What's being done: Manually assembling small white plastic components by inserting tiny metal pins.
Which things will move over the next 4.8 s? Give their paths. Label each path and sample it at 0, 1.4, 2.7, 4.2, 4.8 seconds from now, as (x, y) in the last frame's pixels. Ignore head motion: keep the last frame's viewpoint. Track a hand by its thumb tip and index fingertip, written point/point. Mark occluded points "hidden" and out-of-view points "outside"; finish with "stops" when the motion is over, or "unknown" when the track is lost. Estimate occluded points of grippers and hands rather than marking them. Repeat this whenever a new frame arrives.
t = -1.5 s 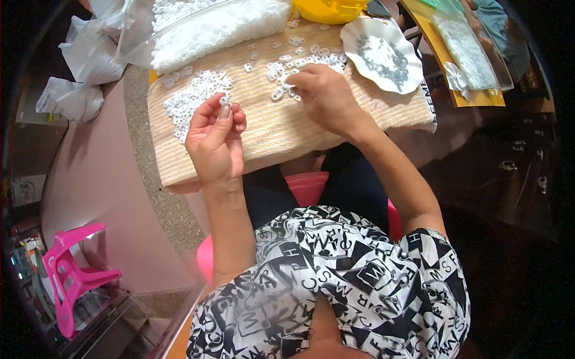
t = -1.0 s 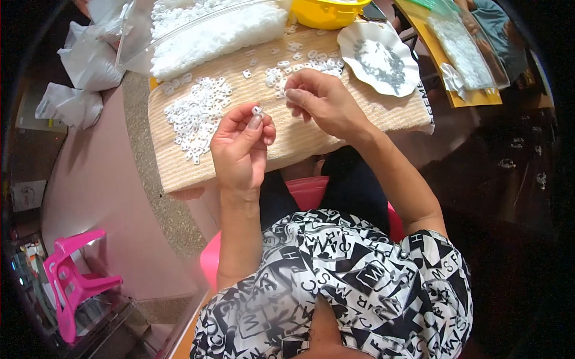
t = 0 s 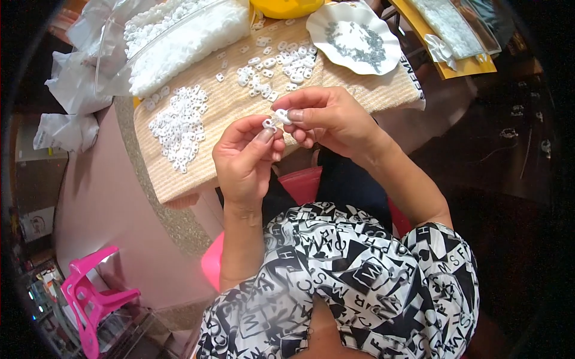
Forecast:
small white two-hole plastic insert: (269, 125) (278, 133) (295, 168) hidden hidden
white oval plastic housing: (282, 116) (280, 124) (296, 162) hidden hidden
left hand: (266, 133)/(265, 117) (271, 136)/(268, 123) (308, 171)/(299, 148) (257, 106)/(256, 99) (260, 97)/(258, 95)
right hand: (292, 115)/(277, 109) (289, 127)/(277, 116) (303, 166)/(294, 142) (357, 51)/(352, 39) (363, 45)/(359, 43)

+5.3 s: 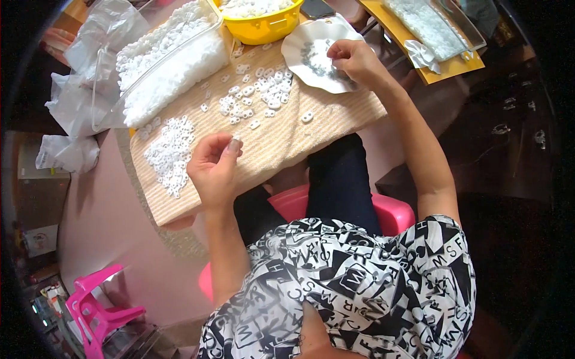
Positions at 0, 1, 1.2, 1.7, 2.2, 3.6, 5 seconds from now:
small white two-hole plastic insert: (236, 138) (235, 148) (237, 150) (247, 161) (246, 160) (245, 153) (254, 160)
left hand: (234, 141)/(230, 137) (233, 151)/(227, 145) (233, 153)/(230, 145) (243, 165)/(238, 151) (242, 165)/(237, 149) (244, 157)/(239, 151) (250, 166)/(245, 151)
right hand: (331, 62)/(329, 58) (330, 47)/(328, 44) (329, 52)/(329, 48) (260, 128)/(256, 130) (253, 147)/(248, 147) (255, 149)/(249, 146) (277, 136)/(268, 133)

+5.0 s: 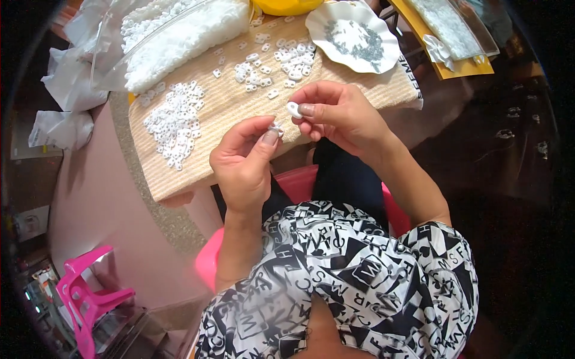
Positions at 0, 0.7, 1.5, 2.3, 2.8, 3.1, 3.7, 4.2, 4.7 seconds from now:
small white two-hole plastic insert: (276, 129) (281, 134) (285, 137) (282, 135) (292, 147) (294, 151) (289, 146) (284, 142) (287, 126)
white oval plastic housing: (294, 109) (294, 118) (294, 122) (287, 128) (292, 141) (294, 146) (288, 143) (284, 141) (288, 124)
left hand: (272, 135)/(267, 119) (278, 138)/(275, 123) (281, 140)/(277, 125) (282, 141)/(274, 122) (297, 153)/(290, 124) (299, 153)/(293, 131) (302, 147)/(296, 135) (292, 143)/(285, 128) (288, 138)/(280, 119)
right hand: (305, 106)/(293, 102) (304, 117)/(295, 110) (304, 122)/(296, 114) (296, 132)/(290, 127) (300, 139)/(296, 134) (300, 142)/(299, 137) (299, 138)/(295, 140) (295, 136)/(289, 136) (299, 128)/(288, 116)

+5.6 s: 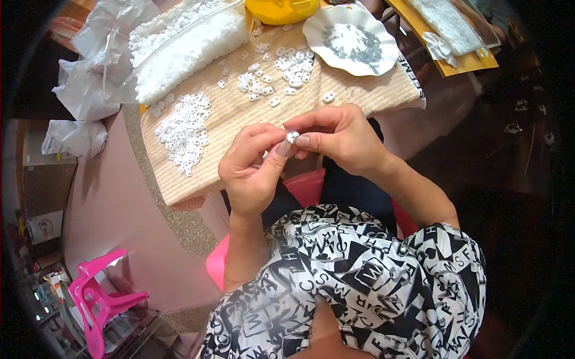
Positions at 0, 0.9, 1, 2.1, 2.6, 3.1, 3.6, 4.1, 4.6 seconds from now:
small white two-hole plastic insert: (293, 137) (142, 116) (142, 111) hidden hidden hidden hidden hidden hidden
white oval plastic housing: (293, 136) (142, 116) (142, 111) hidden hidden hidden hidden hidden hidden
small white two-hole plastic insert: hidden hidden hidden hidden hidden (281, 107) (277, 133) stops
left hand: (287, 145)/(283, 134) (143, 114)/(141, 112) (142, 113)/(141, 112) (249, 99)/(250, 95) (253, 100)/(252, 92) (276, 113)/(274, 100) (273, 139)/(272, 127) (278, 140)/(277, 131) (274, 140)/(272, 131)
right hand: (298, 139)/(286, 126) (301, 142)/(295, 143) (301, 142)/(295, 143) (358, 52)/(359, 50) (360, 46)/(361, 44) (304, 93)/(301, 91) (288, 127)/(288, 129) (293, 136)/(295, 130) (289, 135)/(286, 132)

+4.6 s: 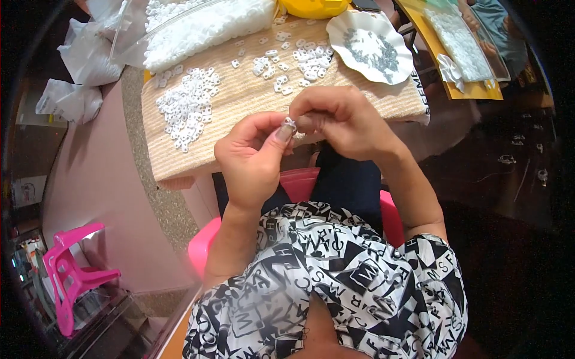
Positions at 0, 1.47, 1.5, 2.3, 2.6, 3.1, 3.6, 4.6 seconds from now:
small white two-hole plastic insert: (289, 124) (238, 109) (240, 109) (294, 126) (297, 128) (297, 131) (301, 134) (309, 150)
white oval plastic housing: hidden hidden hidden (317, 119) (319, 122) (317, 120) (316, 125) (315, 140)
left hand: (285, 127)/(284, 117) (236, 114)/(234, 105) (239, 114)/(237, 105) (289, 131)/(289, 120) (292, 133)/(291, 121) (292, 135)/(292, 124) (297, 138)/(297, 127) (307, 153)/(314, 126)
right hand: (302, 124)/(299, 121) (279, 54)/(281, 50) (281, 55)/(283, 51) (324, 109)/(316, 117) (323, 109)/(313, 119) (324, 124)/(313, 115) (321, 132)/(312, 120) (323, 144)/(331, 140)

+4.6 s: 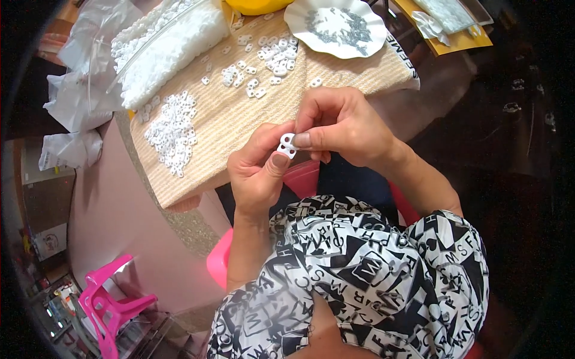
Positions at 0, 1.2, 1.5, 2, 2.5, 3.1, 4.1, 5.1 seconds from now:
small white two-hole plastic insert: (287, 151) (289, 158) (287, 155) (285, 154) (289, 153) (288, 155) (283, 157) (277, 134)
white oval plastic housing: (288, 140) (289, 151) (286, 148) (283, 145) (286, 147) (286, 148) (281, 153) (290, 106)
left hand: (284, 155)/(288, 124) (299, 164)/(286, 138) (290, 161)/(285, 137) (290, 157)/(279, 128) (298, 155)/(282, 126) (298, 158)/(285, 127) (293, 162)/(281, 135) (278, 136)/(282, 139)
right hand: (297, 142)/(305, 136) (295, 150)/(306, 146) (295, 143)/(302, 141) (291, 137)/(292, 140) (291, 134)/(296, 144) (295, 145)/(300, 153) (289, 147)/(298, 161) (293, 107)/(290, 108)

